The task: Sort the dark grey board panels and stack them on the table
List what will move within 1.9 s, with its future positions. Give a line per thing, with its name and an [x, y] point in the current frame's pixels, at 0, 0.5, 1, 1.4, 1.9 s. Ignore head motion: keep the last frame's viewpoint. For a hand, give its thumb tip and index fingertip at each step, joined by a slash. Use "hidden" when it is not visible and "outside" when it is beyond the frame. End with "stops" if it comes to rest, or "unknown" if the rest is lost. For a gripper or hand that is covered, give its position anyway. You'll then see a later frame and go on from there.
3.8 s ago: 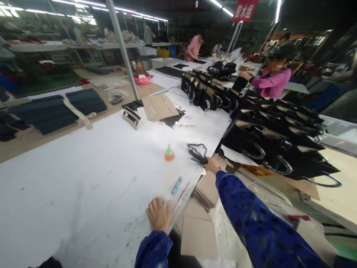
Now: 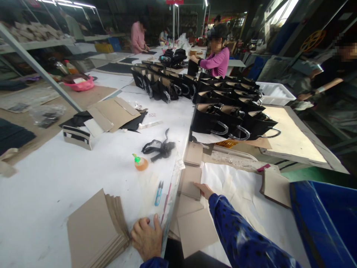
stack of grey-brown board panels: [191, 182] [191, 182] [190, 181] [202, 186] [217, 173]
right hand: [195, 179]/[193, 181] [196, 179]/[194, 181] [195, 181]/[193, 181] [206, 190]/[205, 188] [221, 182]/[217, 181]

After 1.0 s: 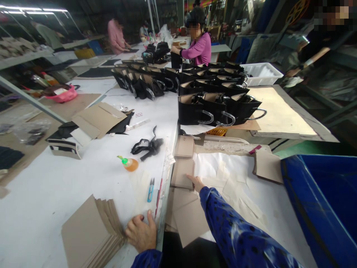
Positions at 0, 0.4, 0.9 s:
stack of grey-brown board panels: [183, 173] [195, 176] [204, 162]
right hand: [188, 172]/[186, 172] [198, 179]/[198, 178] [208, 169]/[206, 169]

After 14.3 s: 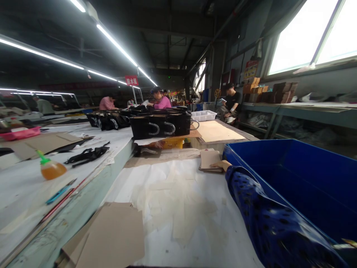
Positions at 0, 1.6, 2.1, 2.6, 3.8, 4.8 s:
large white taped board: [170, 205] [170, 205] [170, 205] [179, 213] [178, 205] [175, 202]

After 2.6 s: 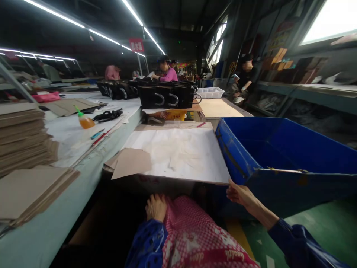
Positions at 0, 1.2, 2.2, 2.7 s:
left hand: [162, 196]/[157, 197] [159, 195]/[155, 198] [168, 193]/[164, 195] [173, 193]/[167, 193]
right hand: [227, 180]/[228, 189] [221, 171]/[221, 169] [234, 173]/[233, 168] [283, 187]/[291, 185]

